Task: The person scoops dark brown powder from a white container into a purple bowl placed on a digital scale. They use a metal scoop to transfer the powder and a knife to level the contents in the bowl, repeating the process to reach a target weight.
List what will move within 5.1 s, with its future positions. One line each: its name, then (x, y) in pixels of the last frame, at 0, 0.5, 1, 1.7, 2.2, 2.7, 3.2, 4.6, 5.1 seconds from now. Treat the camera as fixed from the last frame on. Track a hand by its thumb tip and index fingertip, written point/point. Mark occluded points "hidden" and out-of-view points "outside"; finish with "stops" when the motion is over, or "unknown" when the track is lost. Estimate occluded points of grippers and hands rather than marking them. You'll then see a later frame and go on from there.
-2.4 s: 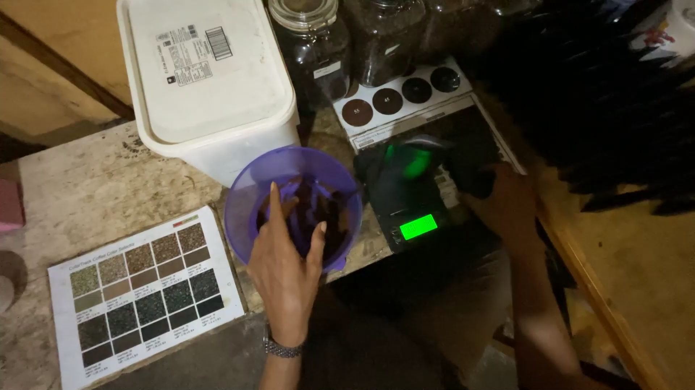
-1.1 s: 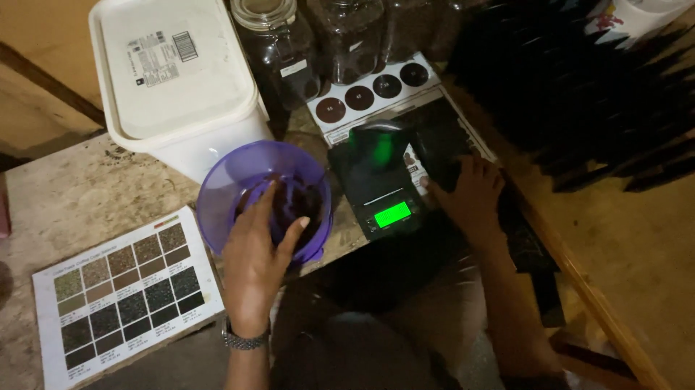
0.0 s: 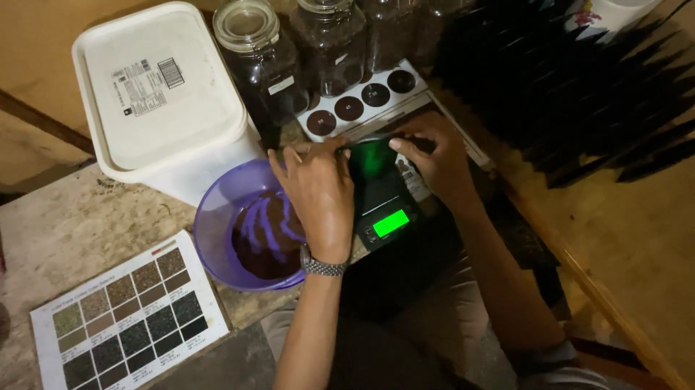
black pouch: (372, 163) (375, 169) (387, 177) (402, 176) (402, 177) (435, 160) (552, 196) outside outside
left hand: (345, 148)/(334, 151) (357, 158)/(350, 165) (396, 158)/(372, 176) (392, 174)/(386, 171) (389, 174)/(383, 168) (420, 152)/(414, 156) (550, 183)/(537, 175) (613, 222)/(618, 189) (615, 223)/(612, 195)
right hand: (391, 140)/(400, 129) (397, 143)/(408, 137) (392, 174)/(399, 173) (402, 169)/(410, 156) (415, 165)/(420, 157) (398, 196)/(452, 138) (495, 195)/(563, 168) (578, 211)/(640, 177) (570, 208)/(639, 171)

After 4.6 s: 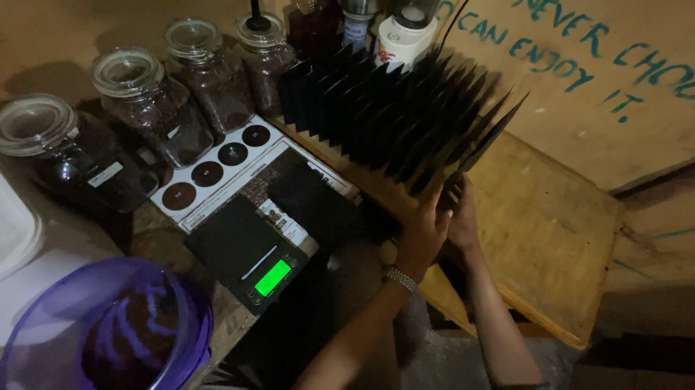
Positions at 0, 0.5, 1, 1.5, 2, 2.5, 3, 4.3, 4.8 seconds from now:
black pouch: (483, 149) (478, 145) (370, 218) (370, 218) (370, 218) (370, 218) (370, 218) hidden hidden
purple plastic bowl: (106, 330) (106, 330) (106, 330) (106, 330) (106, 330) (108, 344) (115, 341) (134, 335) (109, 337)
white container lid: (13, 225) (13, 225) (13, 225) (13, 225) (13, 225) outside outside outside outside
left hand: (448, 215)/(442, 186) (444, 216)/(438, 193) (370, 252)/(376, 238) (20, 379)/(30, 363) outside outside outside outside outside
right hand: (427, 211)/(457, 171) (423, 210)/(456, 167) (449, 207)/(488, 182) (345, 219)/(369, 201) (188, 310)/(199, 259) (172, 344)/(162, 303) (188, 345)/(170, 308) (208, 334)/(200, 295) (215, 279)/(215, 263)

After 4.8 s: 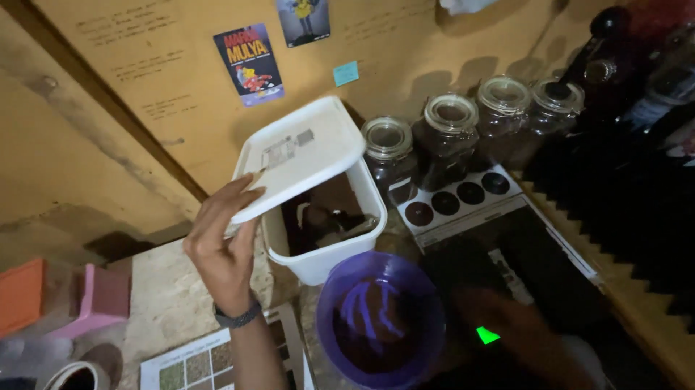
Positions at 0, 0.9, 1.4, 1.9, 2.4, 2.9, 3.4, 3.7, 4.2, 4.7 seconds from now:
white container lid: (298, 158) (269, 146) (268, 146) (264, 144) stops
metal scoop: (341, 232) (323, 234) (314, 232) (312, 183) (319, 205) (298, 176) (318, 200) (295, 179) (296, 181) (276, 195)
left hand: (257, 205)/(260, 191) (213, 190)/(215, 187) (209, 196)/(208, 188) (199, 198)/(201, 195) (199, 198)/(203, 192) (195, 198)/(200, 194) (193, 200)/(200, 191) (191, 200)/(196, 192) (196, 199)/(200, 193) (190, 200)/(197, 193)
right hand: (470, 314)/(461, 295) (342, 232)/(349, 223) (317, 212)/(335, 216) (324, 163)/(331, 168) (323, 193)/(337, 198) (297, 168)/(308, 177) (314, 180)/(326, 188) (304, 180)/(315, 188) (309, 181)/(322, 186) (282, 197)/(291, 202)

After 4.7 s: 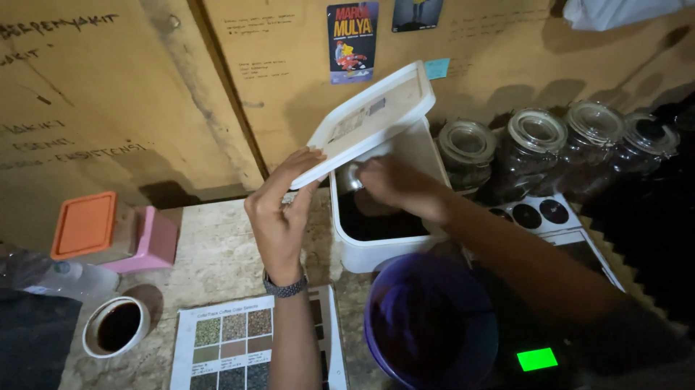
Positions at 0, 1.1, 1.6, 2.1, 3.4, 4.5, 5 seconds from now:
metal scoop: (353, 177) hidden (379, 161) (372, 157) (361, 215) (376, 193) (383, 180)
right hand: (358, 179)/(364, 187) (368, 172)/(379, 182) (389, 157)/(400, 160) (382, 158)/(401, 149) (365, 192)/(365, 197) (371, 172)/(383, 172) (382, 147)/(379, 150)

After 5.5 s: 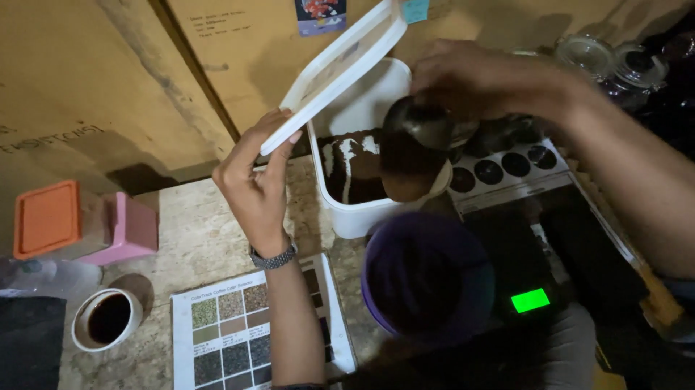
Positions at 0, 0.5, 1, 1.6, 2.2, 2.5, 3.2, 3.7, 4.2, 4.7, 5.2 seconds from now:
metal scoop: (415, 143) (461, 231) (431, 251) (429, 146) (361, 132) (377, 147) (383, 169) (374, 154) (371, 151) (370, 146) (376, 131)
left hand: (292, 131)/(287, 114) (296, 131)/(295, 118) (300, 130)/(296, 128) (292, 127)/(295, 128) (287, 127)/(290, 119) stops
right hand: (429, 105)/(422, 115) (511, 191)/(483, 194) (463, 242)/(451, 232) (479, 108)/(480, 106) (361, 84)/(369, 90) (361, 93)/(370, 102) (381, 163)/(380, 152) (365, 128)/(378, 130) (383, 120)/(388, 118) (376, 115)/(378, 113) (371, 90)/(370, 97)

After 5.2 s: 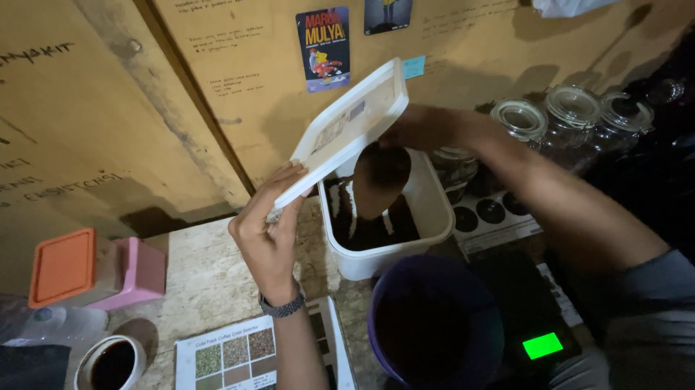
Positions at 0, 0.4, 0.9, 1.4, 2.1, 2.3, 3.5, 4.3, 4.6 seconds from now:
metal scoop: (380, 179) (426, 186) (474, 277) (433, 284) (462, 294) (466, 283) (374, 198) (363, 213) (364, 203)
right hand: (375, 142)/(374, 148) (431, 143)/(420, 148) (495, 237)/(495, 228) (461, 277)/(453, 268) (523, 286)/(489, 274) (525, 268)/(503, 255) (366, 160)/(372, 158) (354, 199)/(352, 201) (358, 180)/(362, 183)

